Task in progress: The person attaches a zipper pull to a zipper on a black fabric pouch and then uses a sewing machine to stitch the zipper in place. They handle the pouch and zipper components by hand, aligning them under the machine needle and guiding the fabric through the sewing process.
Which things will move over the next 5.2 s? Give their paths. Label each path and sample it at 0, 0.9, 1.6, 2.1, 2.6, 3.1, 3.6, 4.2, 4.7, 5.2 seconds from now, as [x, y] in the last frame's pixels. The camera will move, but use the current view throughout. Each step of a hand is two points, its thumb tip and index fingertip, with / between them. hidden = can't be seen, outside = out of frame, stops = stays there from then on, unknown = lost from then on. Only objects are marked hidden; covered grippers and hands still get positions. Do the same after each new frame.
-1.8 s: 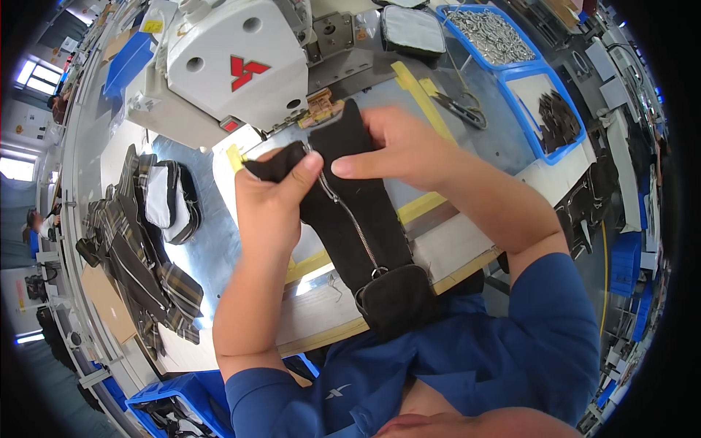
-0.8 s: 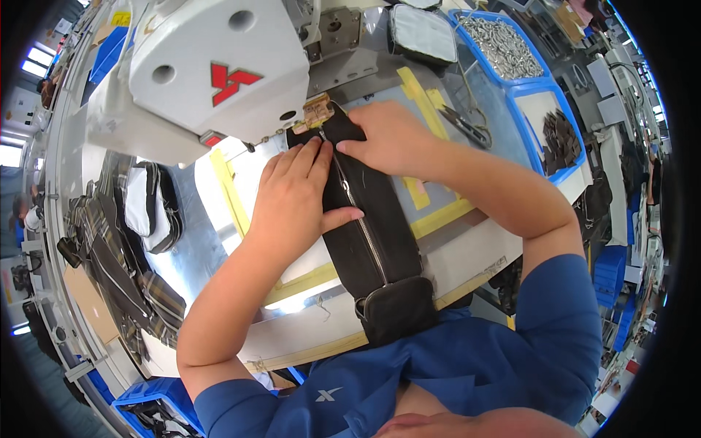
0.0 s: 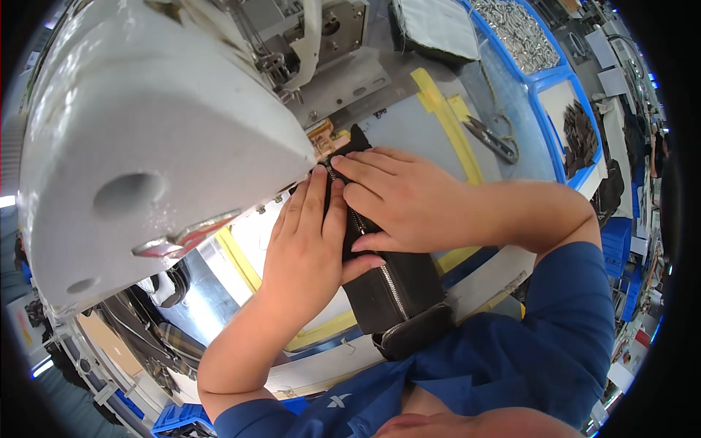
black zippered fabric panel: [375, 254] [381, 259] [375, 256] [375, 257] [380, 251] [384, 255] [384, 253] [380, 253] [378, 257] [363, 268]
small dark fabric tab: hidden hidden hidden [576, 129] [400, 122] [332, 170] [334, 179] [336, 178] [333, 178] [309, 181]
left hand: [372, 262]/[338, 182] [372, 263]/[338, 185] [367, 254]/[324, 182] [358, 248]/[328, 179] [376, 255]/[358, 204] [380, 258]/[364, 208] [378, 258]/[363, 212] [367, 246]/[336, 191] [365, 252]/[329, 188] [362, 250]/[311, 196]
right hand: [366, 242]/[349, 187] [367, 239]/[347, 184] [532, 92]/[537, 92] [575, 129]/[579, 130] [429, 114]/[416, 96] [369, 186]/[351, 173] [357, 190]/[345, 177] [357, 190]/[351, 179] [372, 188]/[364, 177] [349, 191]/[335, 181]

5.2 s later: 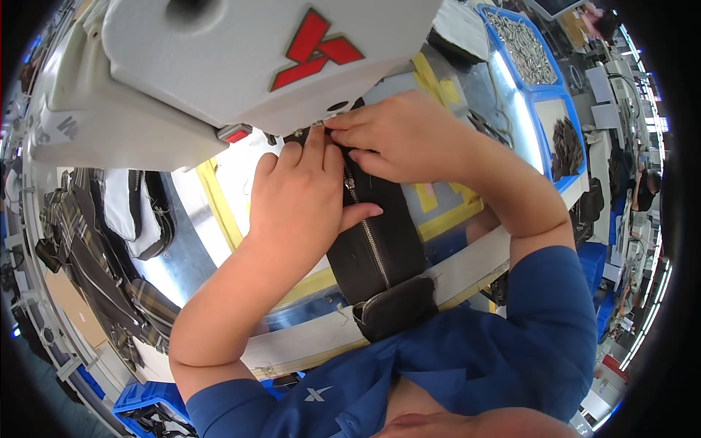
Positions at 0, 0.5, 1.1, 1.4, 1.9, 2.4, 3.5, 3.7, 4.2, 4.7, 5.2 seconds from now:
black zippered fabric panel: [367, 228] [363, 228] [356, 230] [352, 227] [373, 217] [381, 214] [381, 211] [381, 212] [380, 210] [383, 214] [383, 215]
small dark fabric tab: [330, 132] [324, 137] [319, 138] [317, 133] [352, 132] [352, 132] [344, 132] [343, 131] [353, 139] stops
silver metal D-ring: hidden hidden hidden hidden hidden [509, 44] hidden hidden hidden [356, 144] [355, 136]
left hand: [366, 212]/[325, 150] [364, 215]/[321, 151] [353, 219]/[316, 147] [345, 220]/[319, 141] [369, 220]/[347, 150] [375, 217]/[361, 160] [374, 224]/[334, 137] [375, 222]/[336, 136] [374, 221]/[351, 156] [378, 216]/[358, 150] [374, 216]/[357, 149]
right hand: [364, 149]/[349, 141] [361, 159]/[340, 140] [350, 162]/[337, 151] [348, 165]/[332, 147] [497, 33]/[496, 25] [507, 46]/[509, 45] [385, 171]/[368, 150] [383, 168]/[367, 148] [383, 160]/[370, 146] [377, 143]/[355, 134] [373, 140]/[367, 130]

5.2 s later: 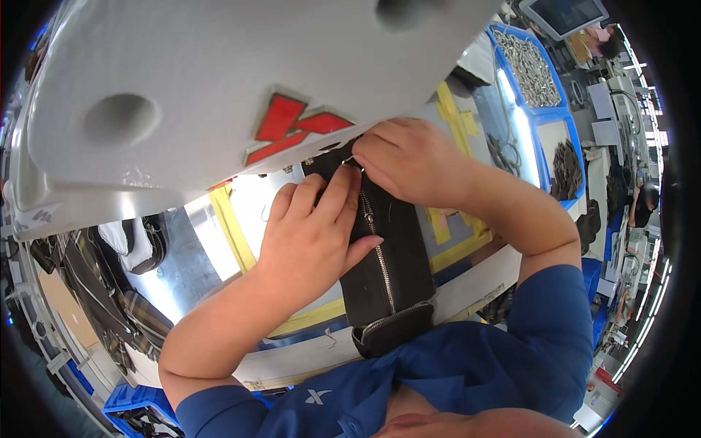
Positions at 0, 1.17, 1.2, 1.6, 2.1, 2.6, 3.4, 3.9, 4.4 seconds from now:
black zippered fabric panel: [377, 243] [378, 241] [378, 241] [374, 241] [350, 246] [352, 247] [353, 258] stops
small dark fabric tab: [350, 160] [351, 157] [350, 157] [348, 155] [319, 160] [323, 161] hidden hidden hidden
silver metal D-ring: [352, 161] hidden hidden hidden [319, 160] [321, 159] [316, 160] stops
left hand: [368, 242]/[353, 175] [361, 233]/[349, 169] [359, 232]/[347, 169] [355, 225]/[340, 171] [335, 218]/[313, 168] [337, 221]/[313, 166] [360, 249]/[310, 163] [358, 248]/[302, 163] [357, 248]/[304, 159]
right hand: [370, 166]/[364, 155] [378, 172]/[361, 149] [377, 172]/[361, 150] [374, 168]/[359, 151] [347, 168]/[335, 154] [349, 174]/[342, 158] [339, 230]/[334, 157] [340, 226]/[335, 156] [336, 220]/[337, 151]

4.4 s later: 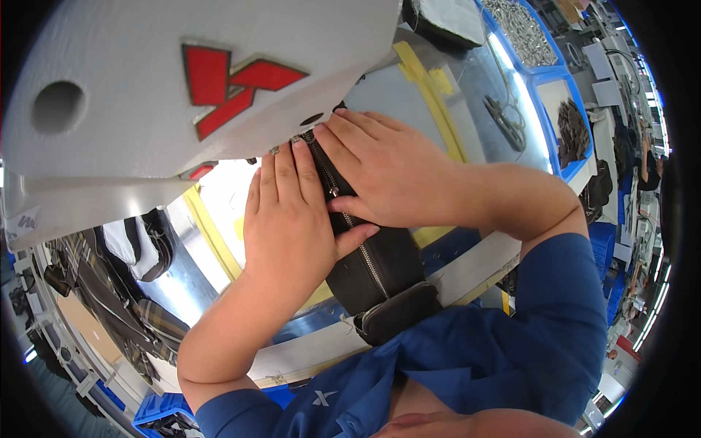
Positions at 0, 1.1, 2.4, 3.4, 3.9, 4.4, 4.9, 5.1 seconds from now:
black zippered fabric panel: [359, 239] [356, 234] [364, 236] [381, 304] stops
white-lined zippered pouch: [447, 15] [447, 15] outside [347, 221] [352, 242] [356, 251] stops
left hand: [363, 229]/[296, 143] [357, 232]/[293, 140] [311, 200]/[282, 176] [301, 196]/[276, 161] [300, 239]/[301, 233] [310, 234]/[304, 220] [314, 233]/[306, 223] [315, 231]/[307, 224]
right hand: [337, 202]/[328, 131] [334, 198]/[320, 127] [443, 39]/[447, 29] [353, 166]/[349, 148] [363, 218]/[353, 208] [350, 219]/[350, 209] stops

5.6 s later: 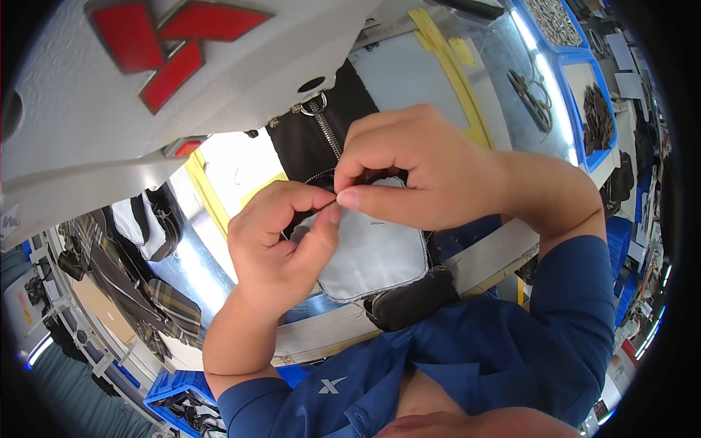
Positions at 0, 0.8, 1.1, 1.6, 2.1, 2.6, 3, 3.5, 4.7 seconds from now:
white-lined zippered pouch: [366, 241] [358, 227] [353, 210] [332, 163] [327, 160] [327, 158] [338, 151] [345, 145] [346, 145]
left hand: [330, 210]/[324, 202] [309, 181]/[300, 182] [297, 158]/[280, 165] [270, 122]/[262, 106] [266, 117]/[251, 103] [271, 112]/[253, 97] [272, 119]/[260, 101] [282, 116]/[271, 96] [273, 131]/[259, 113]
right hand: [354, 199]/[352, 189] [349, 168]/[360, 163] [338, 141]/[349, 132] [320, 90]/[337, 88] [314, 88]/[335, 83] [317, 83]/[333, 81] [322, 83]/[337, 77] [329, 76]/[344, 71] [330, 78]/[345, 74]

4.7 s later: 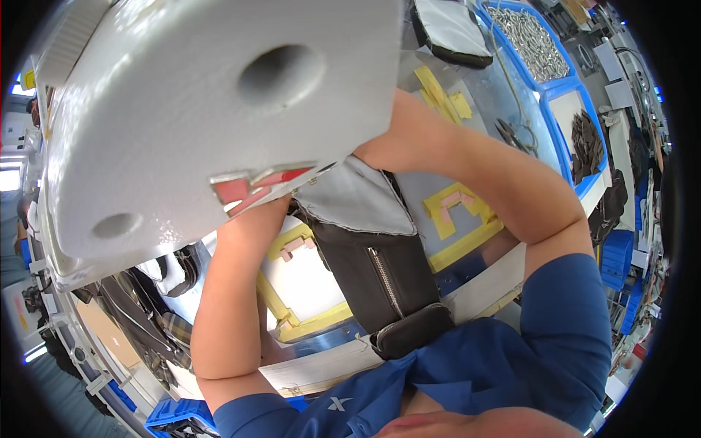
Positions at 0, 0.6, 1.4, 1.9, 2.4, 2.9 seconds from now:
white-lined zippered pouch: [353, 197] [351, 199] [333, 208] [333, 204] [327, 208] [343, 202]
left hand: [287, 183]/[273, 165] [377, 263]/[343, 229] [360, 264]/[339, 218] [360, 269]/[335, 222] [359, 274]/[332, 233] [373, 264]/[354, 224]
right hand: [338, 137]/[352, 132] [349, 137]/[361, 131] [334, 143]/[341, 140] [343, 143]/[351, 141] [343, 144]/[335, 135] [354, 134]/[343, 121]

